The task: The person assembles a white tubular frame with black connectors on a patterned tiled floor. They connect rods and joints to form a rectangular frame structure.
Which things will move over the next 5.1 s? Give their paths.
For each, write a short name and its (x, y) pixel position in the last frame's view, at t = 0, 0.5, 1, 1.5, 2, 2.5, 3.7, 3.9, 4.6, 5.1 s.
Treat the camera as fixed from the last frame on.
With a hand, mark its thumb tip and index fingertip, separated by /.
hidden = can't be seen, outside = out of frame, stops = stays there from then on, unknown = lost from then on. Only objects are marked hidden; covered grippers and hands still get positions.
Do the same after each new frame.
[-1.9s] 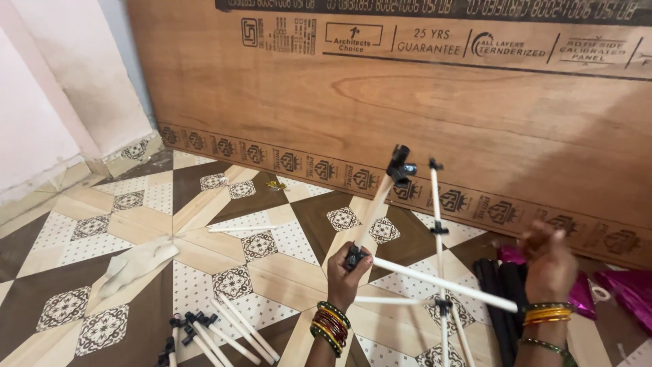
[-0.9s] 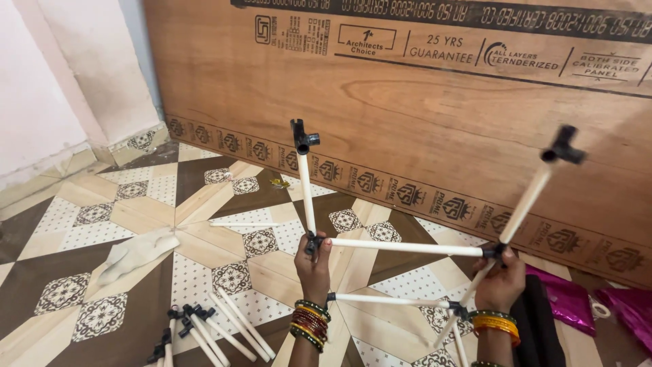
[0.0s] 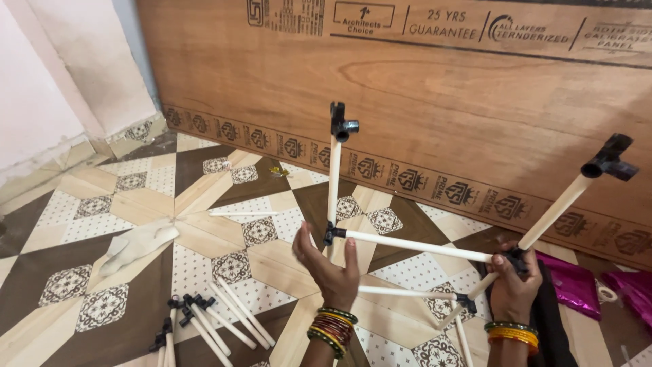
white tubular frame with black connectors: (420, 247) (409, 245) (400, 241) (392, 245) (393, 242) (389, 241) (387, 249) (390, 252) (391, 261) (390, 274)
plain white rod: (463, 338) (463, 338) (463, 338) (463, 338) (463, 338) (463, 338) (453, 162) (459, 160) (444, 157) (451, 148)
left hand: (349, 241)/(314, 225) (483, 267)/(488, 241) (461, 263)/(473, 245) (456, 261)/(463, 236) (416, 214)/(408, 196) (330, 120)/(313, 122) (328, 122)/(323, 132) (325, 122)/(322, 133) (318, 123)/(330, 136) (317, 124)/(334, 140)
right hand: (497, 255)/(506, 247) (505, 264)/(500, 239) (497, 258)/(492, 240) (483, 258)/(474, 244) (474, 251)/(464, 245) (479, 250)/(461, 242) (448, 182)/(454, 150) (386, 150)/(393, 134) (373, 153)/(380, 145) (388, 143)/(395, 146)

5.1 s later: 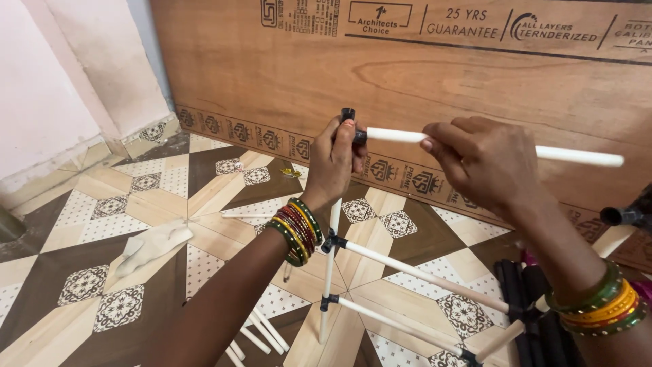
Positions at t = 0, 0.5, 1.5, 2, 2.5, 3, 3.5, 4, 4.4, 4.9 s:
white tubular frame with black connectors: (423, 276) (424, 275) (421, 255) (423, 248) (393, 246) (401, 240) (391, 250) (420, 257) (402, 243) (394, 238)
plain white rod: (494, 147) (497, 147) (458, 138) (465, 131) (438, 133) (436, 125) (419, 134) (420, 147) (427, 132) (413, 127)
left hand: (349, 121)/(364, 137) (358, 129)/(366, 139) (360, 123)/(363, 131) (354, 115)/(350, 112) (530, 152)/(529, 119) (524, 148)/(536, 124) (500, 144)/(509, 111) (518, 143)/(560, 99) (310, 178)/(298, 176) (298, 290)/(317, 295)
right hand: (424, 141)/(429, 144) (420, 150)/(431, 146) (432, 153)/(455, 109) (572, 132)/(544, 134) (551, 126)/(531, 127) (548, 113)/(529, 133) (543, 103)/(517, 130) (553, 107)/(518, 138) (546, 102)/(523, 130) (548, 206)/(493, 205)

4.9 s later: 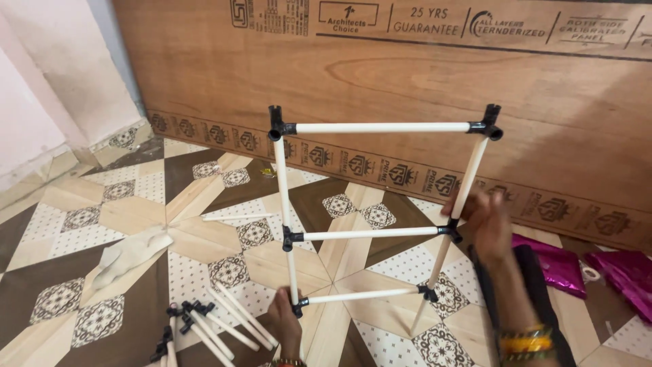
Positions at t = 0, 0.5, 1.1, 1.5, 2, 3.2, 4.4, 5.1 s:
white tubular frame with black connectors: (370, 233) (372, 231) (373, 228) (375, 227) (384, 233) (417, 270) (459, 288) (459, 288)
plain white rod: (382, 127) (379, 127) (379, 126) (378, 135) (383, 155) (415, 222) (450, 236) (450, 236)
bunch of white rods with connectors: (212, 328) (212, 328) (212, 328) (212, 328) (212, 328) (212, 328) (212, 328) (225, 312)
left hand: (279, 290)/(298, 294) (308, 291)/(306, 303) (309, 291)/(308, 301) (316, 292)/(315, 300) (330, 291)/(330, 305) (365, 328)/(359, 310) (202, 326)/(160, 345) (238, 329)/(208, 328)
right hand: (501, 195)/(455, 196) (440, 273)/(424, 284) (439, 275)/(424, 290) (440, 276)/(428, 294) (453, 284)/(438, 296) (471, 329)/(479, 325) (325, 329)/(325, 315) (261, 359)/(256, 332)

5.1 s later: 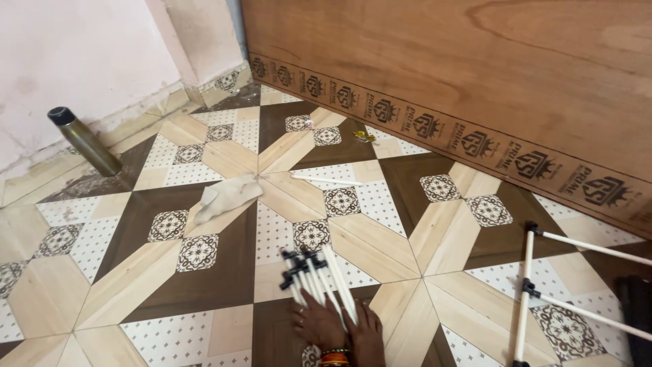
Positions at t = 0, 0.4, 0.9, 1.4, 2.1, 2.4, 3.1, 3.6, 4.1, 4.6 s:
bunch of white rods with connectors: (319, 282) (388, 303) (414, 309) (403, 328) stops
white rod with black connector: hidden hidden (409, 309) (412, 330) (468, 341) (475, 350) (486, 355) (489, 348) (490, 340) (490, 339)
white rod with black connector: hidden hidden (422, 331) (462, 311) (486, 312) (486, 305) (589, 278) (557, 277) (546, 278) (543, 281)
plain white rod: (341, 280) (418, 307) (467, 322) outside stops
plain white rod: (335, 280) (416, 311) (476, 344) outside stops
left hand: (326, 298)/(298, 290) (394, 317)/(369, 302) (399, 311)/(390, 309) (419, 310)/(410, 284) (479, 311)/(471, 270) (489, 317)/(487, 277) (516, 335)/(516, 302) (520, 334)/(519, 304) (516, 330)/(516, 305) (514, 327)/(510, 299)
right hand: (346, 333)/(344, 306) (404, 354)/(407, 324) (423, 365)/(434, 350) (462, 340)/(462, 337) (478, 316)/(483, 296) (476, 315)/(480, 297) (544, 301)/(542, 283) (530, 306)/(534, 293) (522, 304)/(530, 295) (521, 302)/(532, 294)

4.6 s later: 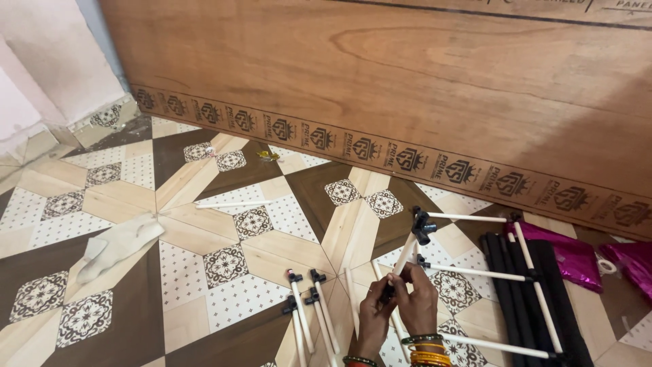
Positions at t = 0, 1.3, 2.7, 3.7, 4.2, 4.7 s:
white rod with black connector: (381, 314) (391, 328) (359, 330) (364, 341) (367, 334) (344, 342)
white rod with black connector: (405, 255) (413, 264) (345, 267) (325, 289) (332, 287) (320, 249)
plain white rod: (398, 328) (398, 328) (387, 305) (366, 314) (374, 317) (401, 313)
left hand: (397, 299)/(391, 276) (405, 307)/(399, 285) (357, 288)/(359, 274) (303, 264)/(304, 247) (358, 298)/(359, 294) (342, 289)/(350, 295)
right hand: (393, 276)/(400, 267) (399, 280)/(396, 273) (390, 320)/(393, 302) (363, 336)/(362, 316) (363, 308)/(360, 293) (367, 309)/(360, 296)

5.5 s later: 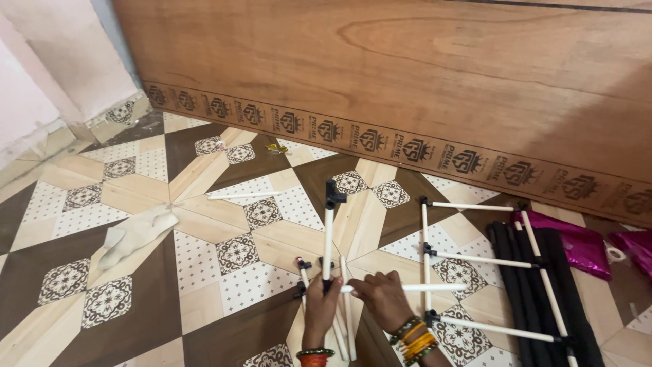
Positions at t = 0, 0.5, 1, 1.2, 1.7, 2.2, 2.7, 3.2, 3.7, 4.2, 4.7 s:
white rod with black connector: (328, 321) (312, 326) (287, 332) (287, 340) (281, 345) (270, 347) stops
white rod with black connector: (328, 240) (270, 249) (239, 263) (243, 274) (248, 289) (234, 290) (250, 279) stops
plain white rod: (404, 287) (354, 255) (315, 257) (314, 270) (313, 285) (303, 277) (310, 274) stops
plain white rod: (347, 308) (347, 308) (341, 284) (344, 285) (362, 288) (364, 290) (363, 284) stops
white rod with black connector: hidden (332, 293) (332, 293) (331, 289) (356, 300) (359, 303) (352, 301) (352, 298) (396, 282) (399, 265) (400, 260)
white rod with black connector: hidden (325, 303) (325, 303) (325, 303) (325, 303) (325, 303) (325, 303) (326, 281) (374, 309) (375, 292) (376, 298)
left hand: (341, 278)/(342, 280) (308, 283)/(306, 287) (278, 290)/(277, 297) (279, 301)/(278, 307) (275, 307)/(276, 324) (269, 309)/(240, 319) (300, 300)/(295, 293) (325, 291)/(331, 293) (378, 330)/(376, 321) (386, 312)/(386, 300) (387, 316)/(395, 302)
right hand: (354, 293)/(349, 284) (371, 299)/(371, 295) (336, 306)/(338, 298) (338, 308)/(343, 299) (360, 321)/(370, 307) (366, 321)/(374, 316) (359, 318)/(365, 314) (356, 317)/(364, 304) (397, 291)/(390, 287) (400, 275)/(391, 265) (399, 269)/(391, 263)

